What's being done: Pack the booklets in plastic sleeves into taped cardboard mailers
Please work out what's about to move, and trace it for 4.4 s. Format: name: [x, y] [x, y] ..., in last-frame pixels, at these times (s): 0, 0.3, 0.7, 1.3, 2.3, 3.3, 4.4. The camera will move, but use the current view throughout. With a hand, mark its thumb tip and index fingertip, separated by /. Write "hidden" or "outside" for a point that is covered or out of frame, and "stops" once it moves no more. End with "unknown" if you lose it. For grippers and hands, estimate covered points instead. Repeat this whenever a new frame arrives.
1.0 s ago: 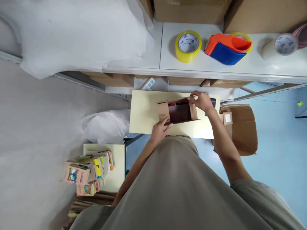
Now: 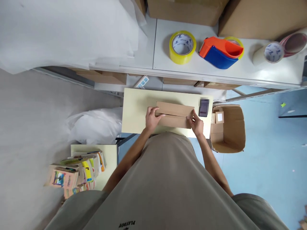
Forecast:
orange and blue tape dispenser: [222, 52] [222, 52] [222, 52] [219, 57] [159, 123] [155, 133] [151, 114]
left hand: [163, 115]/[159, 109] [164, 115]/[161, 110] [172, 102]/[171, 101] [197, 85]/[198, 84] [149, 133]/[152, 132] [138, 116]/[143, 118] [159, 110]/[160, 111]
right hand: [187, 117]/[192, 110] [188, 116]/[192, 110] [198, 103]/[206, 90] [211, 68]/[222, 58] [150, 130]/[161, 124] [147, 136]/[163, 138] [144, 116]/[158, 118]

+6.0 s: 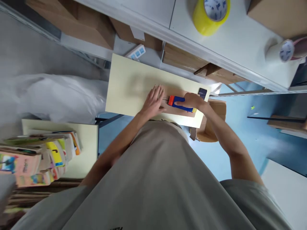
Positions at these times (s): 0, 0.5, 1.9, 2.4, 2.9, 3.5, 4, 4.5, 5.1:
brown cardboard mailer box: [173, 101] [178, 102] [175, 102] [177, 100] [166, 99] [168, 96] stops
orange and blue tape dispenser: [181, 103] [209, 107] [205, 103] [204, 102] [190, 114] [186, 131] [197, 135] [205, 133] [200, 129]
left hand: [168, 110]/[166, 91] [171, 110]/[163, 93] [173, 113]/[161, 91] [169, 98]/[161, 94] [154, 108]/[147, 103] [156, 119]/[154, 118] [196, 138]/[194, 133] [205, 136]/[204, 132] [192, 127]/[190, 128]
right hand: [172, 105]/[183, 105] [202, 109]/[212, 113] [203, 104]/[202, 106] [205, 98]/[200, 106] [191, 114]/[185, 116] [184, 132]/[185, 133] [194, 138]/[195, 131] [202, 137]/[202, 128] [201, 133]/[201, 124]

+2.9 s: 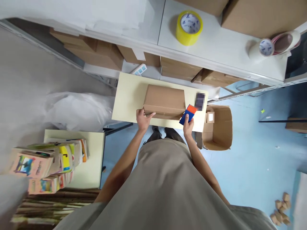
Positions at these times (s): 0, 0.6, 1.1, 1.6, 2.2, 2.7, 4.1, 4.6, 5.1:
orange and blue tape dispenser: [188, 114] [185, 132] [197, 135] [206, 133] [202, 131] hidden [203, 116] [189, 125] [199, 125]
left hand: [154, 112]/[147, 109] [157, 123]/[155, 123] [195, 136]/[192, 132] [206, 135]/[204, 131] [192, 129]/[191, 130] [175, 114]/[173, 116] [177, 102]/[176, 104] [172, 114]/[165, 113] [173, 113]/[167, 111]
right hand: [188, 114]/[184, 118] [183, 133]/[185, 134] [195, 139]/[197, 132] [204, 138]/[204, 130] [204, 135]/[203, 127] unknown

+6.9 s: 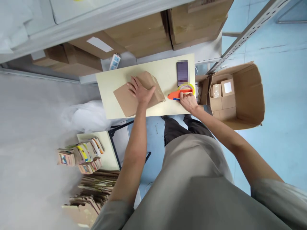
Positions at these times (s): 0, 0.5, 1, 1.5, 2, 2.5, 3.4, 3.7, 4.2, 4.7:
brown cardboard mailer box: [139, 94] [136, 97] [137, 96] [137, 95] [131, 95] [101, 96] [129, 96] [123, 95] [127, 99] [126, 103]
orange and blue tape dispenser: [181, 93] [164, 105] [189, 94] [171, 83] [166, 80] outside outside stops
left hand: [154, 89]/[135, 76] [155, 102]/[153, 87] [157, 105]/[157, 93] [156, 106]/[158, 95] [156, 105]/[157, 94] outside [127, 67]/[129, 81] [118, 72]/[125, 81] [121, 95]/[126, 96] [131, 97]/[126, 87]
right hand: [178, 100]/[182, 95] [165, 111]/[166, 106] [184, 102]/[188, 95] [169, 88]/[171, 84] [159, 85]/[166, 82] outside [165, 100]/[162, 102] [165, 100]/[154, 101] [164, 100]/[162, 102] [159, 101]/[160, 105]

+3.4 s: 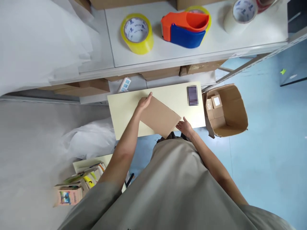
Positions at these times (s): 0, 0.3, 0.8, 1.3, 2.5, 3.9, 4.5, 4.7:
brown cardboard mailer box: [159, 117] [161, 118] [167, 120] [168, 123] [163, 122] [167, 121] [170, 111] [171, 117]
left hand: [152, 92]/[151, 103] [148, 98]/[151, 104] [148, 116]/[151, 117] [160, 118]/[153, 110] [178, 122]/[180, 118] [150, 118]/[151, 122] [155, 127]/[152, 118] [159, 129]/[153, 122]
right hand: [183, 117]/[178, 119] [187, 118]/[177, 119] [192, 119]/[185, 120] [187, 120]/[182, 123] [182, 123]/[180, 120] [180, 122]/[179, 128] [178, 127]/[180, 121] [179, 130]/[182, 125]

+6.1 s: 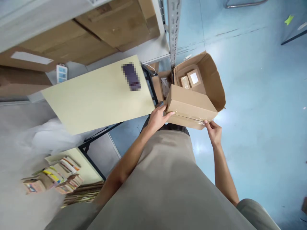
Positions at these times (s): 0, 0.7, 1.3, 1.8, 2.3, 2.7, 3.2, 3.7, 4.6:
brown cardboard mailer box: [190, 107] [199, 90] [186, 79] [186, 79] [186, 79] hidden hidden hidden hidden
peach booklet with colorful picture: [34, 187] [34, 187] [34, 187] [34, 187] [34, 187] [34, 187] [34, 187] [36, 188] [43, 185]
left hand: [173, 112]/[171, 106] [201, 83]/[201, 72] [173, 98]/[172, 95] [137, 122]/[139, 115] [72, 181]/[75, 172] [71, 208]/[78, 196] [38, 221]/[50, 208] [32, 204]/[40, 196] [42, 198]/[44, 191]

